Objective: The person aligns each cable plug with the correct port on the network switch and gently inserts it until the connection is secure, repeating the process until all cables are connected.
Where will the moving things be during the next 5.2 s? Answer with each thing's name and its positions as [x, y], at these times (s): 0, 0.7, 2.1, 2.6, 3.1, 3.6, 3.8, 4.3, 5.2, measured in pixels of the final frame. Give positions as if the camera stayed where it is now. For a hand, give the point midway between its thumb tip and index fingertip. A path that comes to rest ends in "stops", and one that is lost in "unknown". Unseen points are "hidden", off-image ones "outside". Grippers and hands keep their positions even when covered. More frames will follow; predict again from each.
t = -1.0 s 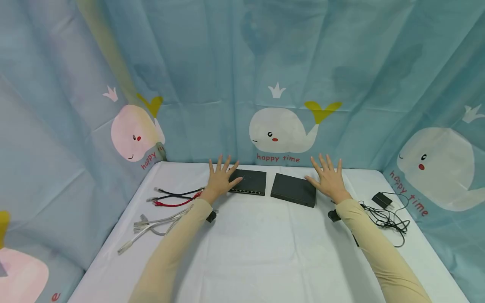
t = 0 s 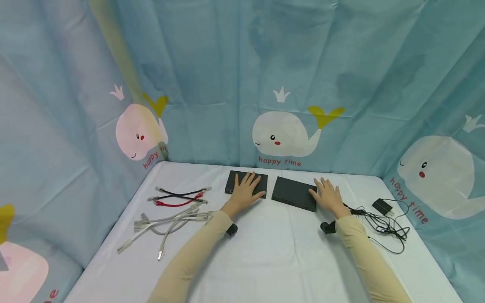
plain black network switch: [294, 194] [295, 194] [294, 200] [293, 205] [290, 209] [287, 212] [283, 213] [275, 212] [270, 212]
left hand: [259, 185] [273, 196] unknown
right hand: [309, 186] [306, 190] [306, 195] [305, 199] [303, 203] [299, 205] [296, 205] unknown

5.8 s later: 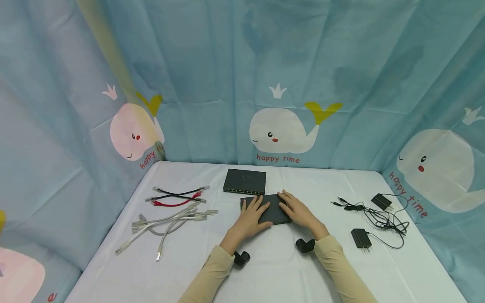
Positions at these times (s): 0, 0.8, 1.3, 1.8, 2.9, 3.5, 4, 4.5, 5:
black power adapter with cord: [383, 220] [383, 220] [385, 220] [386, 219] [378, 212] [373, 213] [363, 217] [347, 216] [344, 220]
right hand: [275, 200] [314, 191] [336, 195] [340, 202] [357, 180] [360, 177] [344, 179] [319, 190] [301, 202]

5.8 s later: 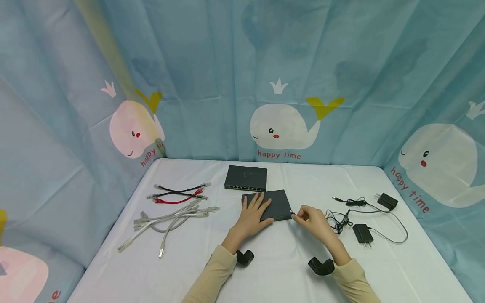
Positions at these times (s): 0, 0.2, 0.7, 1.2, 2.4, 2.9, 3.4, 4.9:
black power adapter with cord: [339, 221] [338, 220] [336, 220] [334, 220] [333, 218] [333, 216] [336, 211] [336, 211]
right hand: [292, 220] [290, 225] [286, 228] [283, 227] [282, 225] [283, 219] [276, 224] [278, 219]

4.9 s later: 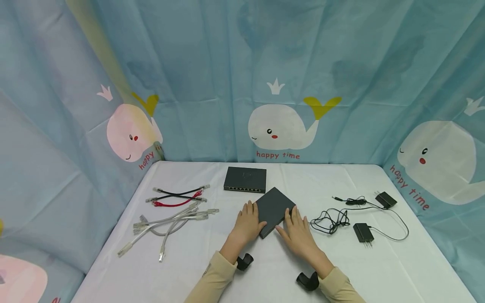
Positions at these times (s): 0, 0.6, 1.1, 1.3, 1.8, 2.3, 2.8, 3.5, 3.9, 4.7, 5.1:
plain black network switch: [272, 210] [275, 213] [278, 215] [280, 216] [282, 217] [284, 217] [285, 220] [285, 219] [282, 216] [279, 211] [279, 211]
left hand: [256, 214] [264, 223] [275, 235] [278, 237] [283, 242] [292, 250] [298, 257] [294, 248] [277, 229] [265, 205] [261, 199]

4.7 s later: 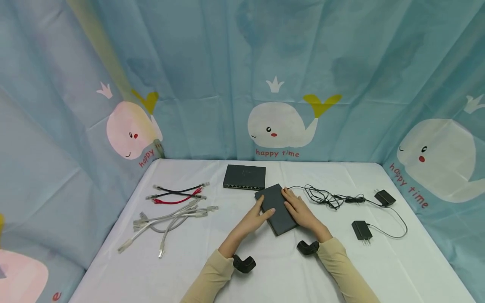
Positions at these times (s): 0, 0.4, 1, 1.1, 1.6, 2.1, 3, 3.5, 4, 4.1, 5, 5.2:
short gray Ethernet cable: [174, 219] [174, 219] [174, 219] [174, 219] [174, 219] [174, 219] [174, 219] [174, 219] [175, 219] [175, 220] [180, 224] [185, 223]
left hand: [263, 203] [260, 196] [255, 191] [255, 191] [254, 190] [255, 189] [249, 198] [222, 204] [209, 210] [210, 209] [215, 202] [219, 201]
right hand: [279, 198] [276, 213] [276, 217] [276, 216] [277, 214] stops

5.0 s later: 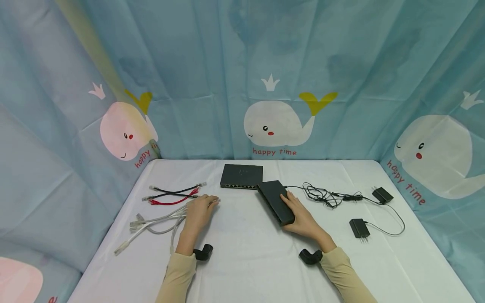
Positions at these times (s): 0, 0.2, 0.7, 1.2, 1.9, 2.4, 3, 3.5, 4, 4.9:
short gray Ethernet cable: [177, 226] [181, 225] [195, 226] [208, 230] [231, 243] [235, 247] [243, 248] [248, 246] [250, 244] [253, 244]
left hand: [212, 202] [216, 202] [229, 207] [242, 212] [265, 225] [271, 226] [273, 226] [275, 224] [277, 224] [279, 222]

